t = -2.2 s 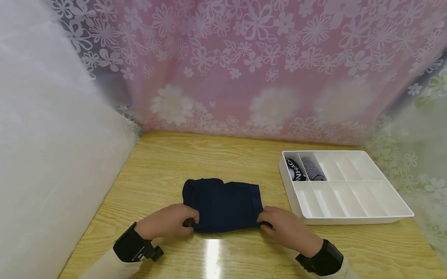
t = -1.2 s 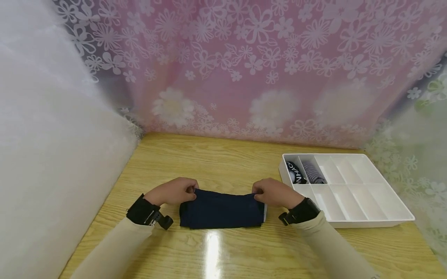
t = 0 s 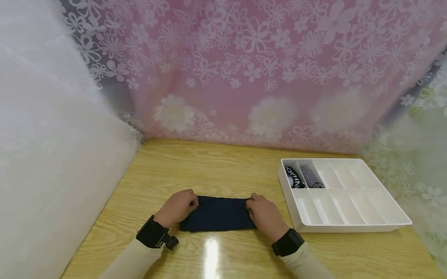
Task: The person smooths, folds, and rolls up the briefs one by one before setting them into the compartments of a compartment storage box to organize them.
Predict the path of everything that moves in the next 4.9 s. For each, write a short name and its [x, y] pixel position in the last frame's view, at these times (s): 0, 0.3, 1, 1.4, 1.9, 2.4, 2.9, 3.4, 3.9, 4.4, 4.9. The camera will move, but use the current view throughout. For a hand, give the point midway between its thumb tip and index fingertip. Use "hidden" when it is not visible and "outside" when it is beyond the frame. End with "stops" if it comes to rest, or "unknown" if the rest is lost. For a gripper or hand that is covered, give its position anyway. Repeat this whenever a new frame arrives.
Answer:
navy blue briefs: [220, 214] [219, 214] [220, 214] [220, 212] [223, 212] [226, 212] [228, 205] [229, 205] [230, 201] [230, 200] [230, 197]
left hand: [200, 208] [200, 208] [199, 211] [201, 219] [209, 228] [221, 234] [223, 231] [225, 242] [229, 234] [229, 228] [230, 227]
right hand: [251, 210] [251, 210] [251, 203] [245, 187] [232, 180] [226, 178] [233, 225] [237, 240] [235, 229] [237, 232] [238, 224]

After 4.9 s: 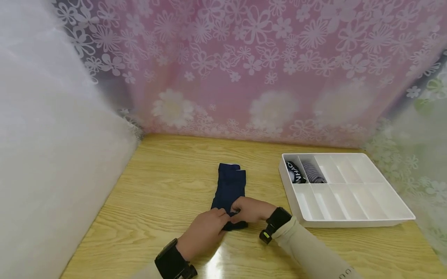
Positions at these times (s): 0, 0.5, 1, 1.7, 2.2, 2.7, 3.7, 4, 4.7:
left hand: [230, 224] [231, 215] [228, 216] [230, 210] [228, 206] [230, 216] [231, 212] [232, 218] [232, 209]
right hand: [238, 220] [236, 220] [235, 215] [232, 212] [232, 208] [237, 216] [236, 214] [238, 217] [237, 211]

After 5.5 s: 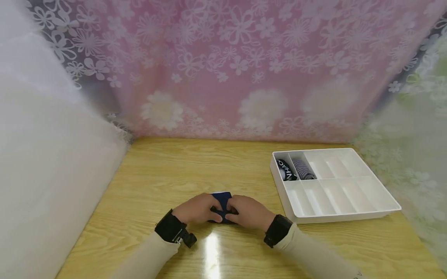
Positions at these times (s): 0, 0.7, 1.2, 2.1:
left hand: [225, 219] [225, 213] [226, 211] [224, 209]
right hand: [231, 218] [230, 215] [229, 210] [228, 208]

